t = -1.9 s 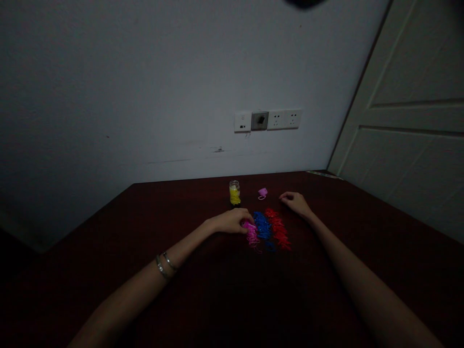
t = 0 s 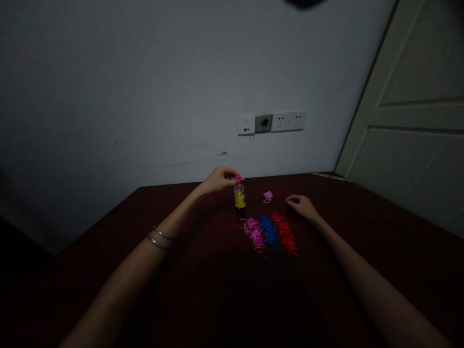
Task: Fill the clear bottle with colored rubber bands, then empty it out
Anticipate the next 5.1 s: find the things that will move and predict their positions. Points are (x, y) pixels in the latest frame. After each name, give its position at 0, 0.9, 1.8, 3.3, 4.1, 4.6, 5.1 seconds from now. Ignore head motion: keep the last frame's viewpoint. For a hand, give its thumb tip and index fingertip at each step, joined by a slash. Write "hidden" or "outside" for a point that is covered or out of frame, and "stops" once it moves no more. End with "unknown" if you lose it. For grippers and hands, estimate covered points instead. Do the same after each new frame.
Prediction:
bunch of pink rubber bands: (239, 179) (239, 182) (240, 194) stops
left hand: (238, 182)/(242, 182) (240, 182)/(241, 182) (239, 183)/(241, 183) (222, 197)/(222, 197) stops
right hand: (289, 202)/(285, 203) (288, 203)/(285, 203) (289, 203)/(285, 203) (259, 208)/(254, 207) (256, 211)/(251, 208) (253, 225)/(248, 218) (252, 222)/(247, 222)

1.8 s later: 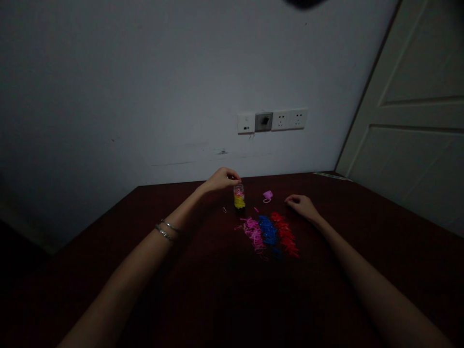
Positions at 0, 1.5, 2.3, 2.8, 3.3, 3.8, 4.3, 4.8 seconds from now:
bunch of pink rubber bands: hidden hidden hidden (251, 220) (250, 222) (248, 221) (250, 206) (241, 181)
left hand: (239, 182)/(241, 183) (221, 196)/(222, 197) stops
right hand: (289, 203)/(285, 203) (259, 208)/(254, 207) (256, 211)/(251, 208) (253, 225)/(247, 218) (252, 222)/(247, 222) (250, 220)/(245, 220) (250, 208)/(246, 205) (242, 182)/(239, 182)

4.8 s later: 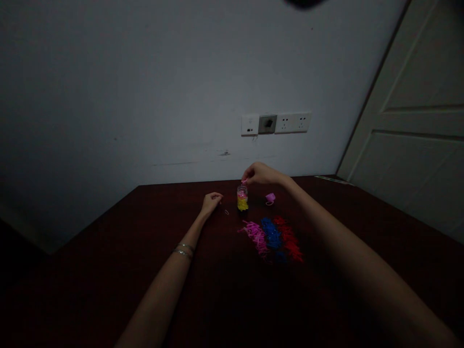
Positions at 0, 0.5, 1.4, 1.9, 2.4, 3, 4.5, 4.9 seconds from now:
bunch of pink rubber bands: (244, 183) (243, 190) (243, 193) hidden hidden hidden hidden hidden
bunch of pink rubber bands: hidden hidden hidden hidden hidden (254, 226) (254, 226) (246, 191)
left hand: (222, 197)/(224, 197) (222, 197)/(223, 197) (223, 198)/(224, 198) (227, 205)/(228, 205) (225, 213)/(226, 214) (252, 230)/(253, 227) (249, 230)/(252, 229) (242, 193)/(245, 192)
right hand: (246, 184)/(243, 184) (247, 186)/(241, 186) (296, 199)/(294, 201) (297, 203)/(295, 205) stops

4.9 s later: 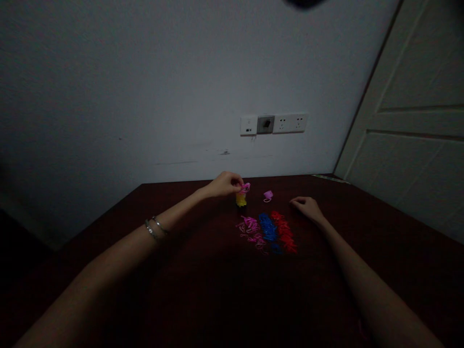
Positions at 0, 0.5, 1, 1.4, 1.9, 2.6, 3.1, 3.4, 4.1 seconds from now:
single pink rubber band: (360, 326) (360, 326) (360, 326) (360, 326) (360, 326) (360, 326) (360, 326) (363, 327) (258, 178)
left hand: (240, 189)/(243, 189) (238, 184)/(241, 184) (239, 185)/(241, 185) (240, 185)/(242, 187) (238, 185)/(240, 185) (304, 219)/(307, 220) outside/(352, 317) (369, 337)/(356, 317) (256, 178)/(256, 181)

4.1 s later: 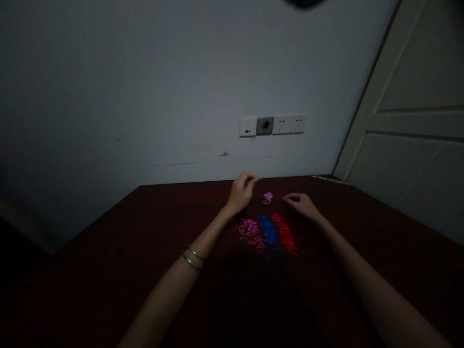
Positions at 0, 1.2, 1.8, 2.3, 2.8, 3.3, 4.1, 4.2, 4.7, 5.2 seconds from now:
bunch of pink rubber bands: hidden hidden hidden hidden hidden (239, 226) (246, 226) (245, 226) (238, 213) (239, 184)
left hand: (256, 180)/(256, 183) (233, 205)/(235, 204) (235, 206)/(237, 207) (231, 214)/(233, 213) (230, 220)/(231, 217) (232, 226)/(237, 227) (243, 230)/(244, 231) (242, 230)/(245, 230) (232, 213)/(236, 213) (235, 183)/(236, 184)
right hand: (286, 200)/(283, 201) (252, 212)/(246, 210) (253, 213)/(247, 212) (252, 214)/(245, 202) (246, 214)/(242, 195) (254, 225)/(249, 221) (256, 226)/(252, 227) (256, 227)/(252, 228) stops

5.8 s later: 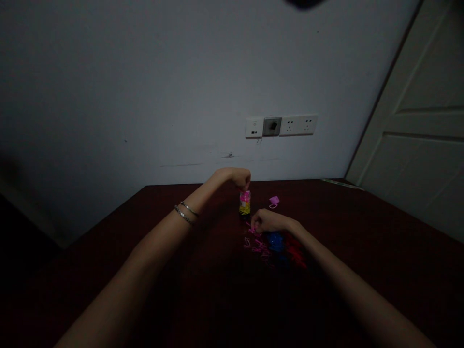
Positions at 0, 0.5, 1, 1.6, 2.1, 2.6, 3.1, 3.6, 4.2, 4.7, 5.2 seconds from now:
bunch of pink rubber bands: (254, 230) (255, 230) (254, 230) (253, 229) (253, 229) (256, 199) (244, 191) (245, 194) (245, 194) hidden hidden
left hand: (241, 191)/(245, 194) (241, 193)/(244, 195) (243, 191)/(245, 192) (244, 202)/(247, 192) (248, 209)/(247, 205) stops
right hand: (260, 232)/(253, 232) (260, 231)/(253, 232) (260, 231)/(254, 233) (259, 232)/(253, 233) (259, 233)/(253, 234) (257, 202)/(255, 201) (246, 190)/(242, 190) (244, 192)/(245, 195) (236, 180)/(246, 192) unknown

